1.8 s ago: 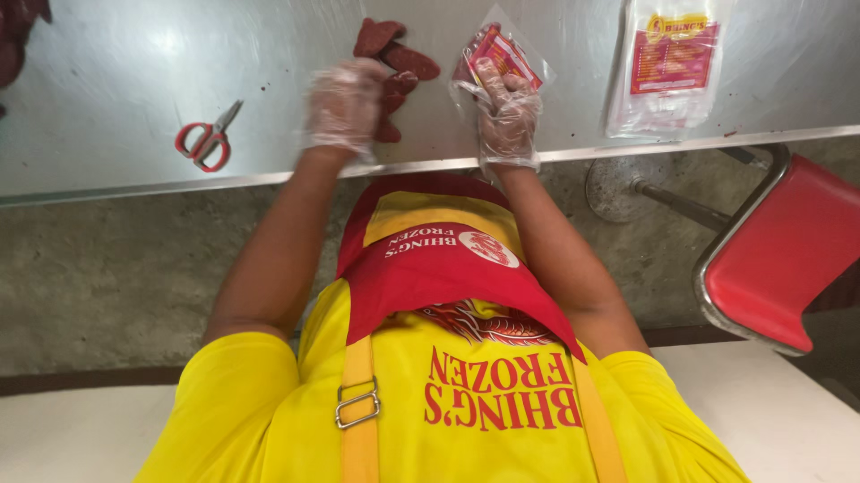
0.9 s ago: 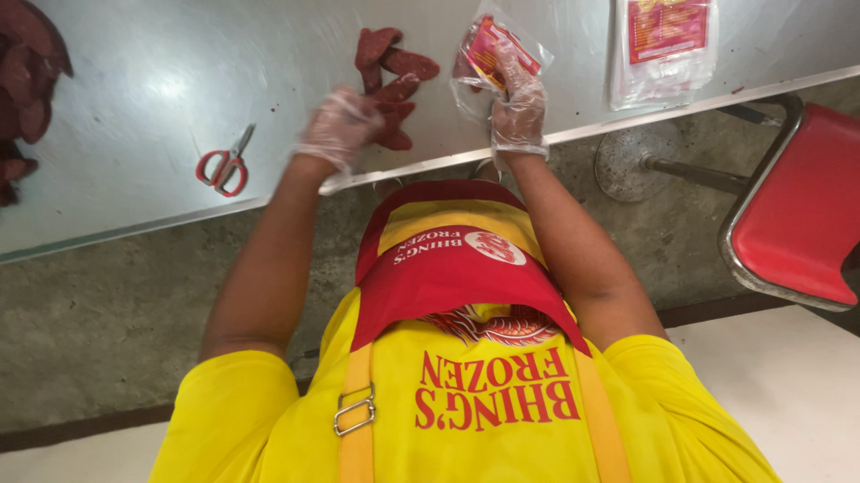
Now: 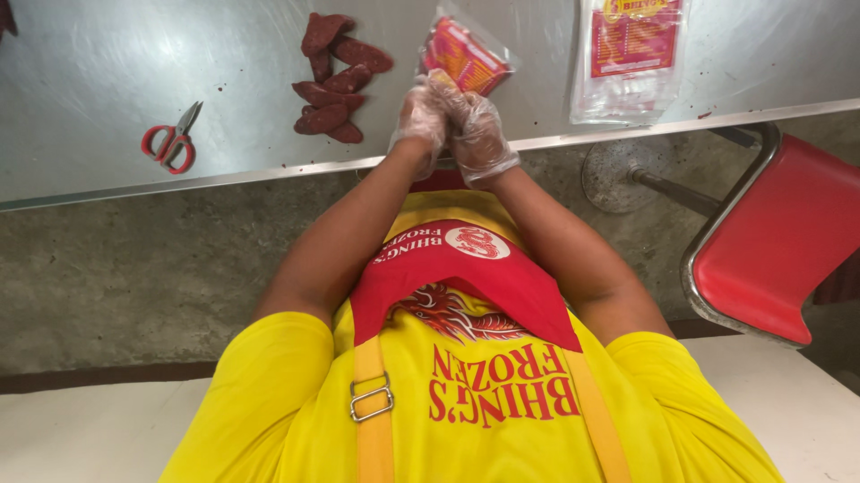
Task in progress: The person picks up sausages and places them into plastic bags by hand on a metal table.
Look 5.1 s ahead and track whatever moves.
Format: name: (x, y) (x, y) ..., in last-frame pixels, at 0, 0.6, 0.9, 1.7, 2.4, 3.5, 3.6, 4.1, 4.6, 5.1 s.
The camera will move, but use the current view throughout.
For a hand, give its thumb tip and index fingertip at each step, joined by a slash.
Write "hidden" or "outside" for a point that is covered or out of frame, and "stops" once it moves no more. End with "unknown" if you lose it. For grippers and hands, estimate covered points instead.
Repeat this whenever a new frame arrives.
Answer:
clear plastic bag with red and yellow label: (465, 58) (502, 88) (499, 81) (471, 69) (461, 94) (442, 39) (436, 38) (431, 47) (453, 54) (444, 52)
dark red sausage slice: (322, 119) (360, 97) (441, 131) hidden hidden hidden hidden hidden hidden hidden
dark red sausage slice: (322, 32) (322, 32) (322, 32) (322, 32) (322, 32) (373, 76) (384, 73) hidden hidden hidden
dark red sausage slice: (361, 54) (361, 54) (361, 54) (361, 54) (361, 54) (361, 54) (361, 54) (307, 26) (365, 85) hidden
left hand: (449, 101)/(455, 105) (354, 125)/(346, 104) (414, 131)/(415, 149) (436, 132)/(431, 122) (389, 99)/(383, 97) (378, 104)/(377, 99) (392, 103)/(392, 93) (322, 114)/(332, 50) (367, 111)/(368, 104) (400, 73)/(397, 83)
right hand: (442, 118)/(431, 82) (517, 101)/(508, 96) (510, 98)/(506, 102) (431, 115)/(403, 88) (454, 31)/(440, 12) (422, 84)/(428, 71) (411, 89)/(419, 71) (394, 102)/(421, 61) (417, 82)/(423, 70) (410, 92)/(415, 81)

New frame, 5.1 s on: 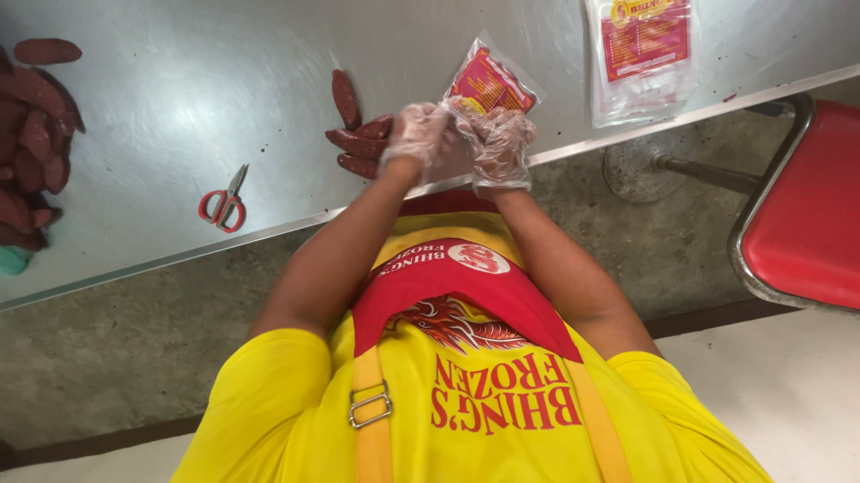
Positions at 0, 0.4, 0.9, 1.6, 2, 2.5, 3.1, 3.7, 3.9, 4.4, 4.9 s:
clear plastic bag with red and yellow label: (490, 86) (484, 91) (467, 82) (464, 84) (461, 90) (453, 92) (448, 81) (444, 89) (461, 88) (491, 98) (484, 80)
dark red sausage slice: (345, 99) (359, 106) (399, 116) hidden hidden hidden hidden hidden hidden hidden hidden
dark red sausage slice: (355, 142) (355, 142) (355, 142) (328, 130) (409, 151) hidden hidden hidden hidden hidden hidden
dark red sausage slice: (375, 129) (375, 129) (375, 129) (375, 129) (375, 129) (355, 125) (426, 142) hidden hidden hidden hidden
dark red sausage slice: (360, 165) (360, 165) (360, 165) (360, 165) (360, 165) (360, 165) (360, 165) (360, 165) (360, 165) (361, 177) (432, 150)
left hand: (449, 112)/(445, 121) (369, 125)/(360, 103) (405, 145)/(414, 131) (329, 140)/(330, 118) (390, 164)/(395, 158) (366, 151)/(373, 120) (424, 160)/(437, 143) (440, 138)/(442, 139) (449, 126)/(450, 136) (371, 190)/(354, 171) (424, 168)/(433, 146)
right hand: (462, 128)/(465, 117) (475, 138)/(479, 82) (450, 133)/(455, 105) (450, 137)/(454, 98) (444, 135)/(447, 108) (436, 138)/(435, 111) (435, 130)/(437, 102) (433, 137)/(432, 113) (446, 136)/(454, 141) (461, 140)/(490, 104) (445, 114)/(444, 87)

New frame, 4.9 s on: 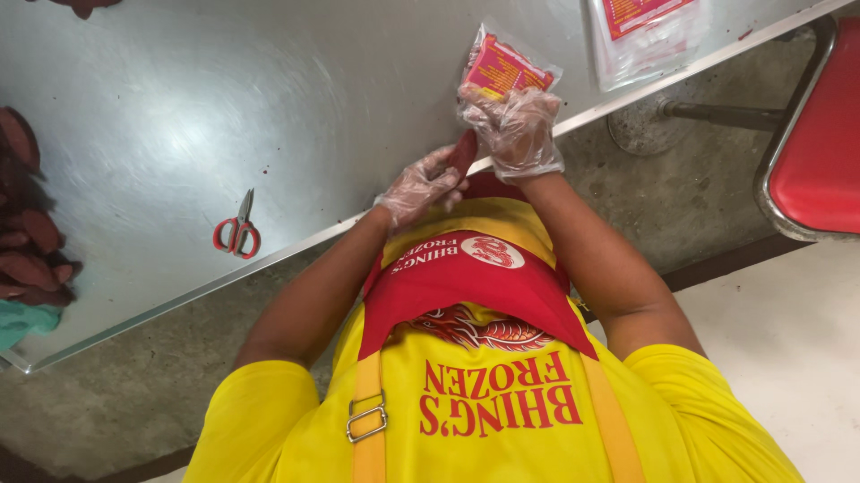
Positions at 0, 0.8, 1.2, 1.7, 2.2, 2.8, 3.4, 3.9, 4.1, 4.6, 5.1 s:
clear plastic bag with red and yellow label: (507, 74) (485, 75) (479, 80) (508, 97) (518, 37) outside (455, 11) (463, 27) (430, 10) outside hidden
left hand: (457, 173)/(461, 149) (432, 102)/(424, 97) (467, 118)/(456, 89) (501, 98)/(477, 82) (507, 50)/(492, 49) outside (436, 27)/(433, 23) (460, 37)/outside (434, 1)/(422, 11) outside outside
right hand: (471, 116)/(466, 89) (446, 123)/(442, 93) (508, 122)/(498, 77) (532, 86)/(515, 52) (546, 17)/(515, 12) outside (465, 32)/(461, 19) outside outside outside unknown

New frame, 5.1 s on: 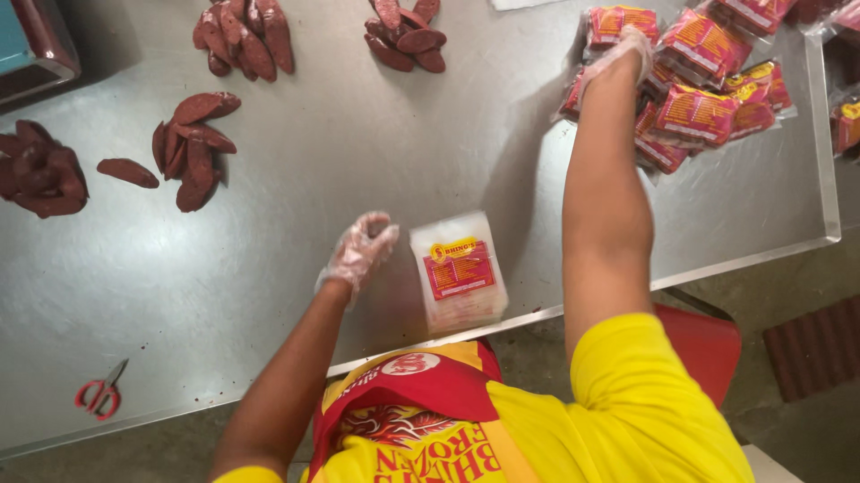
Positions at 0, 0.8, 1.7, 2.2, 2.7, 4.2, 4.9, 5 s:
clear plastic bag with red and yellow label: (458, 271) (458, 271) (434, 312) (381, 295) (305, 316) (260, 315) (373, 272) (392, 279)
bunch of dark red sausage slices: (406, 36) (341, 163) (94, 453) (81, 430) stops
left hand: (396, 231)/(389, 221) (378, 152)/(366, 148) (193, 399)/(162, 377) (313, 352)/(331, 347) (223, 369)/(179, 355) (151, 357)/(144, 356) (220, 384)/(211, 351) (219, 373)/(213, 349)
right hand: (632, 17)/(630, 18) (515, 345)/(536, 316) (392, 365)/(388, 359) (276, 363)/(282, 327) (264, 348)/(290, 344) (179, 365)/(162, 367) (302, 309)/(294, 305) (314, 315)/(302, 308)

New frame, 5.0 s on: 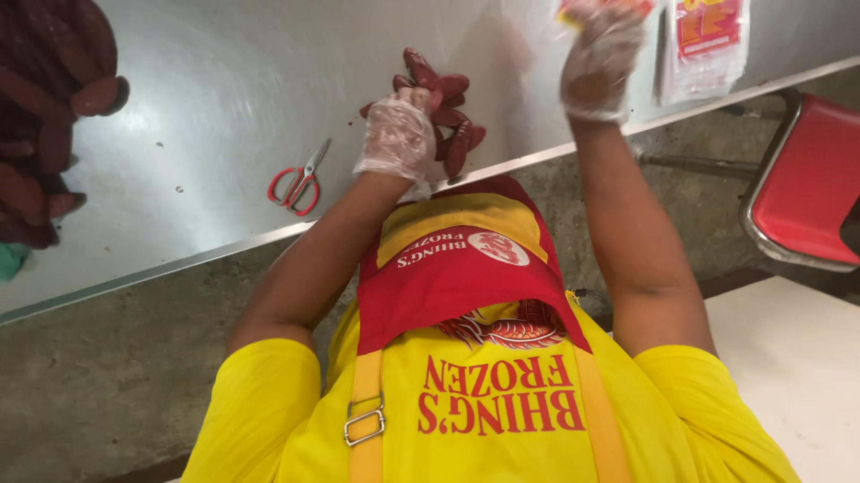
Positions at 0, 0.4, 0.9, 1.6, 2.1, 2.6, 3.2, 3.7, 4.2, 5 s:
clear plastic bag with red and yellow label: (602, 11) (560, 60) (529, 74) (508, 92) (527, 75) (527, 78) (551, 74) (552, 74) (528, 81) (526, 83)
dark red sausage slice: hidden (447, 83) (499, 129) hidden hidden hidden hidden hidden hidden hidden
dark red sausage slice: hidden hidden (407, 101) (448, 122) (476, 136) (498, 137) hidden hidden hidden hidden
dark red sausage slice: hidden hidden hidden hidden hidden (381, 142) (401, 142) (416, 142) (486, 130) hidden
dark red sausage slice: hidden hidden hidden hidden hidden hidden hidden hidden (414, 113) (433, 91)
left hand: (437, 122)/(425, 89) (432, 94)/(428, 88) (507, 145)/(495, 129) (425, 136)/(410, 102) (471, 134)/(470, 140) (494, 155)/(499, 163) (441, 133)/(444, 124) (427, 147)/(416, 141) (489, 139)/(474, 135) (439, 103)/(435, 88)
right hand: (570, 32)/(563, 17) (542, 79)/(550, 59) (514, 103)/(514, 73) (495, 125)/(487, 96) (520, 98)/(514, 75) (516, 104)/(515, 81) (543, 113)/(538, 84) (562, 111)/(562, 76) (541, 123)/(534, 91) (538, 128)/(532, 95)

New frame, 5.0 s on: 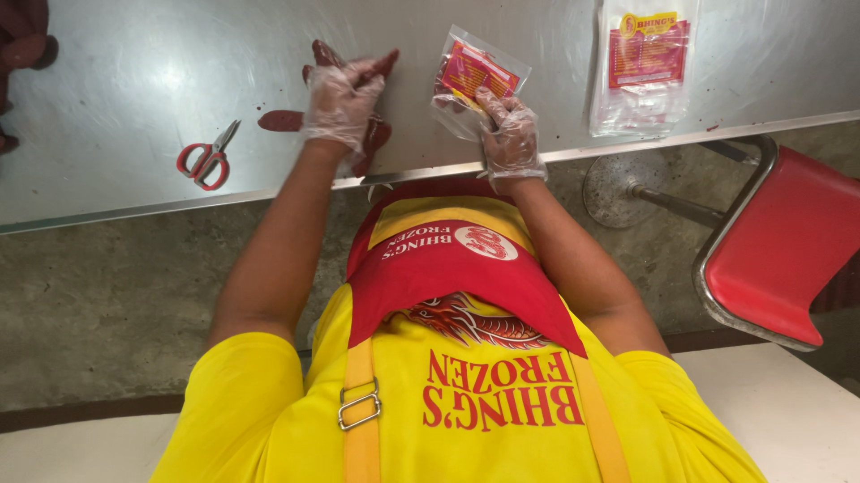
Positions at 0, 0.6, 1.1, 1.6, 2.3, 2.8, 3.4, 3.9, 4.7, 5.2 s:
clear plastic bag with red and yellow label: (478, 81) (479, 82) (475, 77) (451, 85) (473, 97) (458, 87) (444, 75) (459, 99) (471, 87) (426, 78)
dark red sausage slice: (379, 67) (384, 83) (431, 133) hidden hidden hidden hidden hidden hidden hidden
dark red sausage slice: hidden hidden (339, 76) (339, 76) (379, 75) (431, 95) hidden hidden hidden hidden
dark red sausage slice: (325, 56) (325, 56) (325, 56) (325, 56) (325, 56) (325, 56) (325, 56) (325, 56) (194, 6) (290, 103)
left hand: (380, 80)/(380, 64) (381, 82)/(370, 84) (420, 132)/(427, 134) (449, 122)/(450, 121) (373, 112)/(359, 80) (426, 144)/(419, 141) (432, 134)/(429, 120) (437, 108)/(428, 87) (314, 79)/(332, 57) (351, 143)/(363, 135)
right hand: (485, 130)/(482, 93) (490, 124)/(481, 97) (480, 124)/(478, 90) (452, 146)/(439, 103) (486, 122)/(480, 119) (483, 104)/(480, 111) (399, 121)/(379, 96) (461, 59)/(445, 43) (482, 65)/(503, 34) (410, 110)/(414, 90)

